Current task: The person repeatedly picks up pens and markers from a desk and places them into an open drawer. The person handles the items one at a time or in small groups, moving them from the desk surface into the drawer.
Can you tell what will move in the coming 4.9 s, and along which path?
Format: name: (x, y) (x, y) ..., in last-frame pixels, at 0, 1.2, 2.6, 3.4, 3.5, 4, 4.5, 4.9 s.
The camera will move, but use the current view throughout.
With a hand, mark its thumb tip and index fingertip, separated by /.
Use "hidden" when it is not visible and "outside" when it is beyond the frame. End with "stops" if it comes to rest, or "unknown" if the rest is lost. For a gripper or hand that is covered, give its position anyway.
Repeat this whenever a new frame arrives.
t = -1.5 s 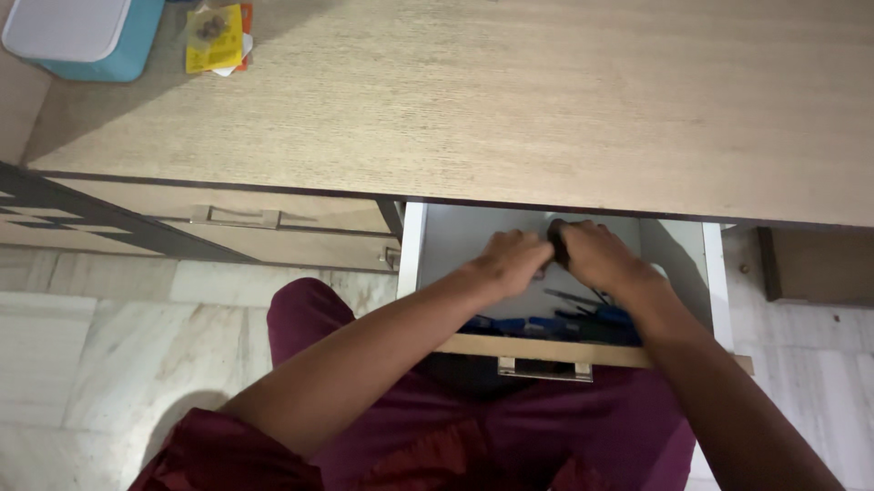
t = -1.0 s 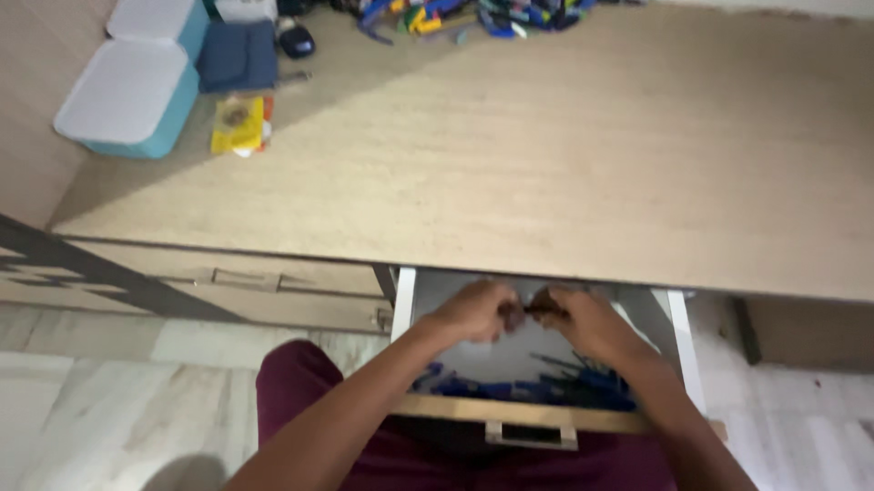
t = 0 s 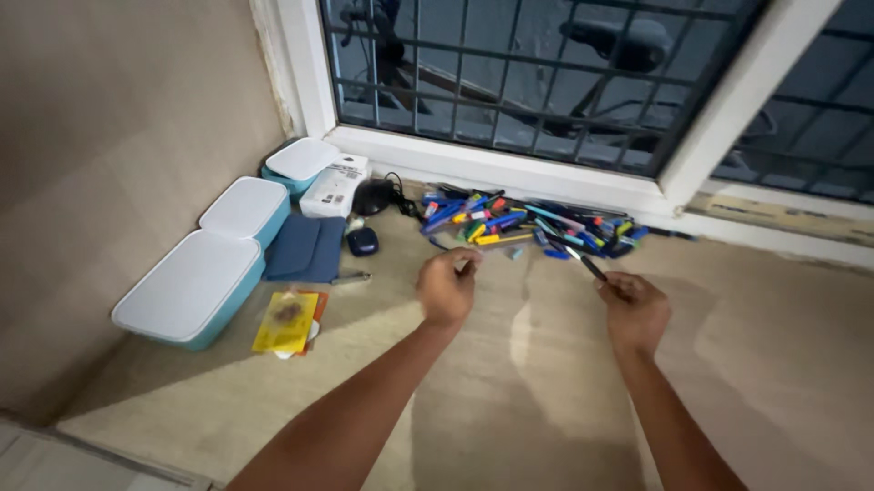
left hand: (470, 263)/(478, 257) (529, 382)/(546, 369) outside outside outside outside outside (593, 465)/(585, 453)
right hand: (600, 281)/(608, 277) (554, 390)/(551, 379) outside outside outside outside outside outside/(655, 473)

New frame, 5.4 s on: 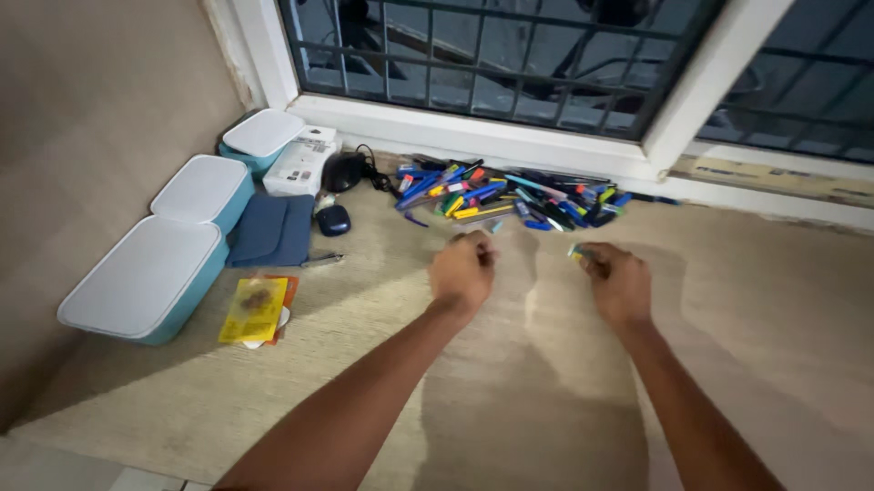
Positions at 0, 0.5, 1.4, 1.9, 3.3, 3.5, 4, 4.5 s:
small yellow and white case: (578, 254) (562, 232) (568, 219) stops
left hand: (486, 256)/(490, 253) (490, 236)/(494, 229) outside outside outside outside outside outside
right hand: (584, 261)/(584, 247) (582, 245)/(575, 234) outside outside outside outside outside outside

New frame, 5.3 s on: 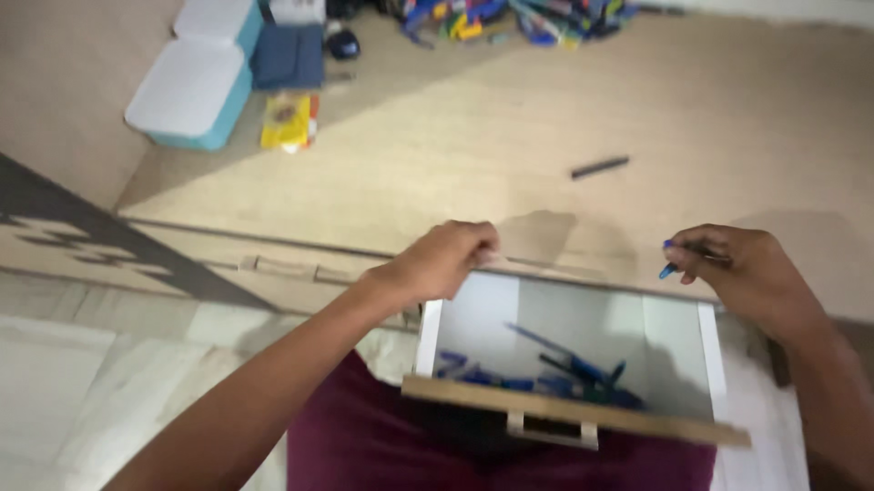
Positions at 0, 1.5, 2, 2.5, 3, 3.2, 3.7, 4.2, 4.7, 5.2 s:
black marker: (599, 168) (599, 168) (410, 52) (462, 21) (476, 49) stops
small blue pen cap: (669, 262) (447, 35) hidden hidden hidden hidden hidden hidden hidden hidden
thin clear pen refill: (526, 262) (392, 21) hidden hidden hidden hidden hidden hidden hidden hidden
left hand: (481, 258)/(484, 253) (394, 22)/(396, 19) (392, 22)/(393, 18) (420, 46)/(422, 39) (439, 77)/(445, 67) (457, 118)/(462, 112) (482, 117)/(464, 84) (508, 111)/(491, 84) (568, 332)/(572, 333) (533, 353)/(535, 340)
right hand: (675, 255)/(676, 253) (430, 30)/(435, 28) (417, 85)/(404, 77) (476, 41)/(460, 37) (518, 90)/(492, 77) (534, 130)/(509, 116) (562, 227)/(544, 216) (610, 348)/(595, 341) (596, 324)/(592, 315) (585, 364)/(573, 350)

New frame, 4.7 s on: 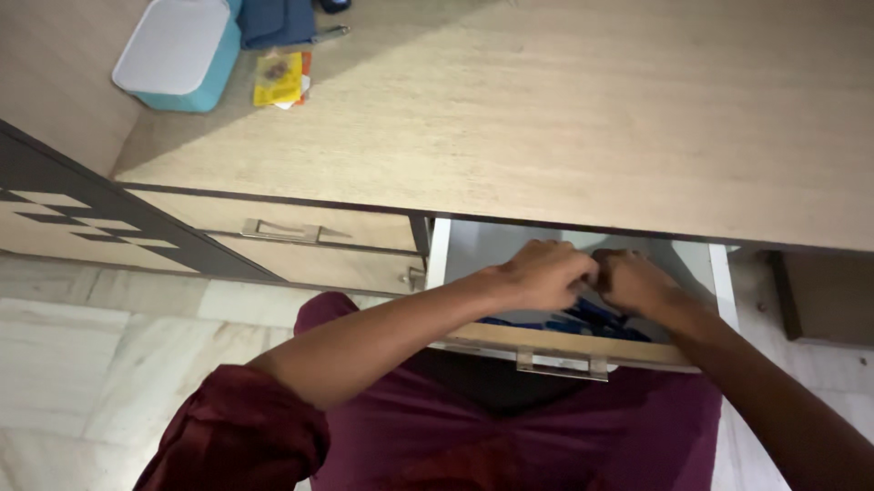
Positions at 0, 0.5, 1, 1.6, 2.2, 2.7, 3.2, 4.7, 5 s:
slim blue pen: (556, 280) (556, 280) (569, 295) (574, 297) (560, 307) (565, 306) (614, 80) hidden hidden
blue pen refill: hidden hidden hidden hidden hidden (575, 293) (486, 82) hidden hidden
left hand: (571, 288)/(575, 290) (536, 314)/(538, 300) (538, 281)/(549, 274) (557, 321)/(554, 319) (548, 308)/(559, 301) (516, 269)/(524, 263) (420, 128)/(426, 124) outside (491, 121)/(503, 107)
right hand: (599, 282)/(594, 273) (590, 321)/(577, 308) (600, 299)/(588, 297) (603, 288)/(594, 283) (596, 289)/(589, 283) (609, 288)/(595, 282) (660, 177)/(654, 167) (515, 24)/(505, 17) (522, 141)/(510, 140)

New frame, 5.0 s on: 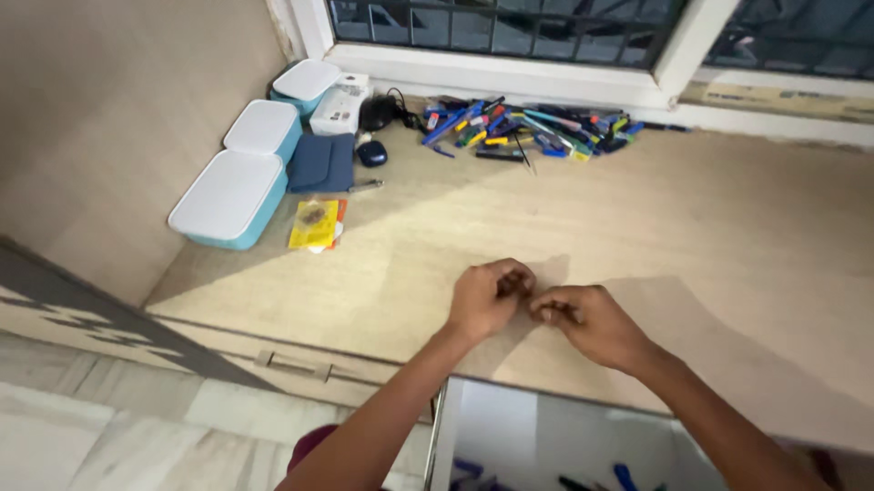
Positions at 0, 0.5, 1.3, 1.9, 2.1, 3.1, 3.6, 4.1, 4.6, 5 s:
black marker: hidden hidden outside outside outside (556, 463) (474, 224) (471, 131) (479, 148) (485, 153)
thin dark pen refill: hidden hidden hidden hidden hidden (621, 485) (601, 258) (581, 161) (576, 152) hidden
left hand: (516, 290)/(529, 280) (593, 462)/(601, 453) (570, 478)/(558, 453) outside outside (541, 465)/(545, 454) (468, 245)/(468, 238) (465, 157)/(462, 146) (481, 151)/(480, 139) (492, 150)/(486, 145)
right hand: (545, 314)/(534, 310) outside/(602, 488) (609, 478)/(594, 466) outside outside (639, 453)/(634, 437) (643, 291)/(639, 277) (590, 179)/(594, 167) (575, 161)/(584, 150) (556, 159)/(565, 157)

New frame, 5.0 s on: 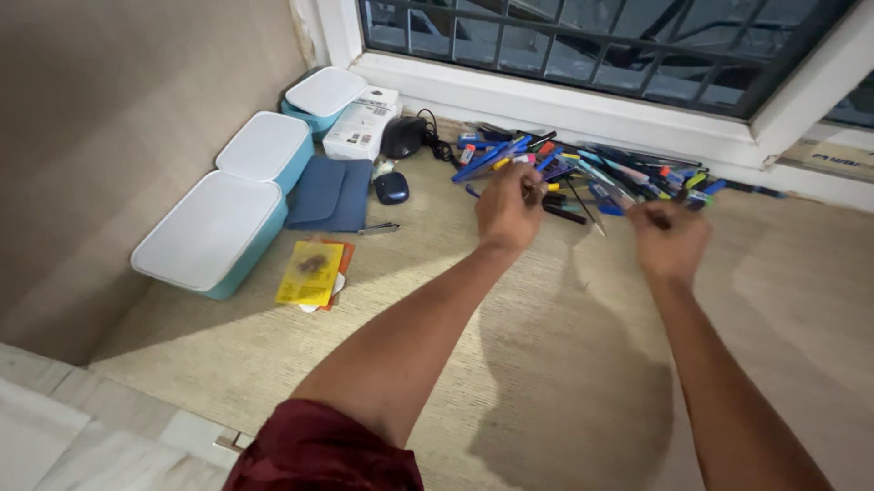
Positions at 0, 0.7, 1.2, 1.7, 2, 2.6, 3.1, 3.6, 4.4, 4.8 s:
black marker: (535, 194) (558, 218) (562, 228) stops
left hand: (543, 188)/(536, 182) (548, 253)/(558, 248) (543, 418)/(577, 396) outside outside outside outside outside outside outside
right hand: (624, 207)/(635, 205) (592, 253)/(597, 227) (606, 449)/(597, 406) outside outside outside outside outside outside outside

